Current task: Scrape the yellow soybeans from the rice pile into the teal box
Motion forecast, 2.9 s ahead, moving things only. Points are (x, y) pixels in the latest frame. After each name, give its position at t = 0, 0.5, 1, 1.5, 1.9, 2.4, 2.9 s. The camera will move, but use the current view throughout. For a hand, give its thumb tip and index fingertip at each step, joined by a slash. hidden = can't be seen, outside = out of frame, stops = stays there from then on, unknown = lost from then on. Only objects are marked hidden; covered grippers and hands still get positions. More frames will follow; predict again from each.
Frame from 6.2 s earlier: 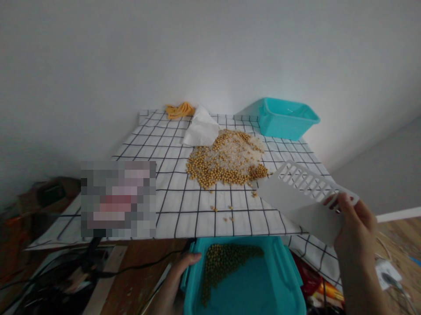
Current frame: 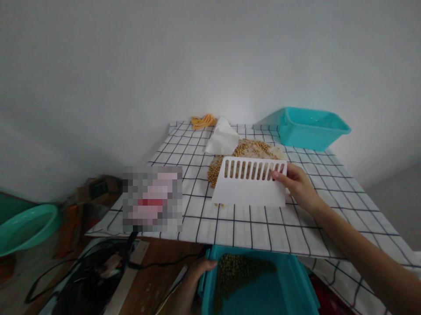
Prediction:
white slotted plastic scraper: (251, 181) (254, 175) (251, 178) (258, 175) (260, 170) (260, 169) (272, 160)
teal box with side latches: hidden (246, 286) (222, 280) (219, 280) (221, 281) (231, 283) (239, 287)
pile of yellow soybeans and rice: (245, 157) (243, 158) (244, 155) (241, 160) (236, 162) (235, 162) (241, 174)
right hand: (272, 174)/(271, 177) (274, 169)/(274, 173) (268, 180)/(273, 188) (275, 173)/(277, 180) (278, 169)/(280, 176) (279, 168)/(280, 174) (295, 159)/(297, 167)

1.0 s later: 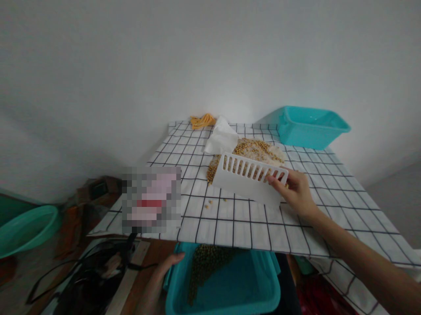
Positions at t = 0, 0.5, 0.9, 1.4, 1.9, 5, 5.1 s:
white slotted plastic scraper: (250, 178) (257, 174) (259, 169) (259, 169) (272, 159) (312, 211) (311, 209)
teal box with side latches: (222, 280) (219, 280) (221, 281) (232, 283) (239, 287) (255, 294) (253, 294)
pile of yellow soybeans and rice: (243, 155) (240, 159) (235, 161) (235, 162) (240, 174) (245, 167) (244, 167)
left hand: (179, 251)/(185, 260) (176, 264)/(176, 261) (178, 254)/(182, 260) (186, 279)/(187, 263) (193, 257)/(201, 266) (204, 288)/(207, 268) (202, 283)/(207, 269)
right hand: (268, 179)/(273, 187) (274, 172)/(277, 179) (277, 168)/(280, 175) (278, 167)/(280, 173) (295, 158)/(296, 166) (343, 204)/(346, 214) (340, 203)/(344, 213)

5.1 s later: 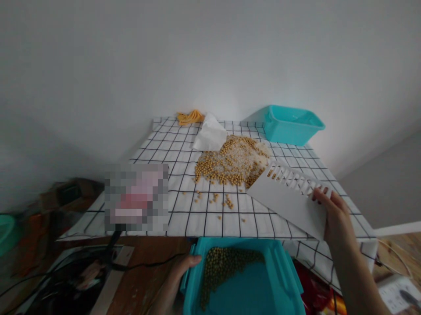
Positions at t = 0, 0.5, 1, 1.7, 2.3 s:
white slotted plastic scraper: (292, 198) (271, 194) (265, 193) (261, 203) (266, 188)
teal box with side latches: (241, 280) (237, 281) (235, 281) (232, 280) (229, 278)
left hand: (192, 275)/(197, 262) (191, 292)/(191, 266) (186, 280)/(188, 266) (185, 278)/(189, 266) (186, 286)/(187, 264)
right hand: (316, 191)/(318, 200) (293, 188)/(294, 194) (286, 187)/(288, 194) (284, 192)/(287, 200) (288, 183)/(290, 190)

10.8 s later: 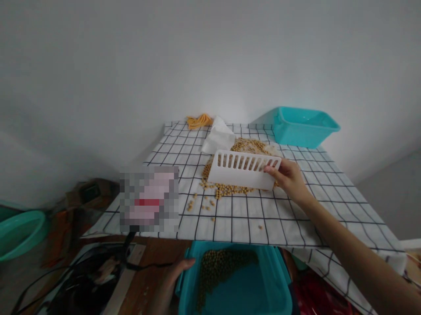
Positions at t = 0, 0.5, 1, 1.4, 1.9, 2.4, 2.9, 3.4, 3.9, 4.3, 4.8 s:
white slotted plastic scraper: (244, 170) (244, 173) (244, 174) (244, 172) (242, 180) (243, 183) (239, 187) (237, 193) (237, 198) (238, 201) (237, 202)
left hand: (191, 264)/(191, 265) (190, 260)/(191, 264) (189, 257)/(196, 264) (187, 267)/(186, 266) (188, 265)/(189, 264) (186, 276)/(182, 269) (187, 275)/(186, 266) unknown
right hand: (264, 169)/(262, 171) (263, 169)/(261, 171) (263, 170)/(261, 171) (264, 169)/(262, 170) (264, 173)/(264, 177) (262, 176)/(264, 181) (258, 181)/(256, 183) (257, 185)/(259, 189) (257, 189)/(260, 192) (257, 192)/(258, 195) (258, 192)/(257, 194)

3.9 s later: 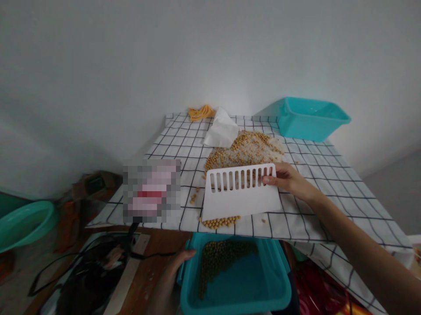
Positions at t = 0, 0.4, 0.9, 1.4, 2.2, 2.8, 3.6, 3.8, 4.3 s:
white slotted plastic scraper: (241, 191) (241, 193) (241, 194) (241, 202) (247, 205) (257, 179) (321, 225) (313, 189) (302, 190)
teal box with side latches: (234, 274) (233, 274) (235, 274) (235, 275) (249, 280) (250, 281) (256, 276) (248, 274) (241, 273)
left hand: (191, 258)/(192, 256) (189, 255)/(192, 256) (189, 252)/(195, 257) (192, 263)/(191, 259) (205, 281)/(203, 258) (202, 253)/(208, 256) (208, 277)/(207, 254) (199, 274)/(201, 256) (194, 268)/(198, 256)
right hand: (261, 182)/(264, 185) (262, 185)/(262, 188) (262, 185)/(261, 187) (262, 188)/(257, 189) (268, 183)/(265, 185) (277, 160)/(281, 167) (351, 217)/(348, 216) (343, 189)/(344, 194) (329, 189)/(332, 194)

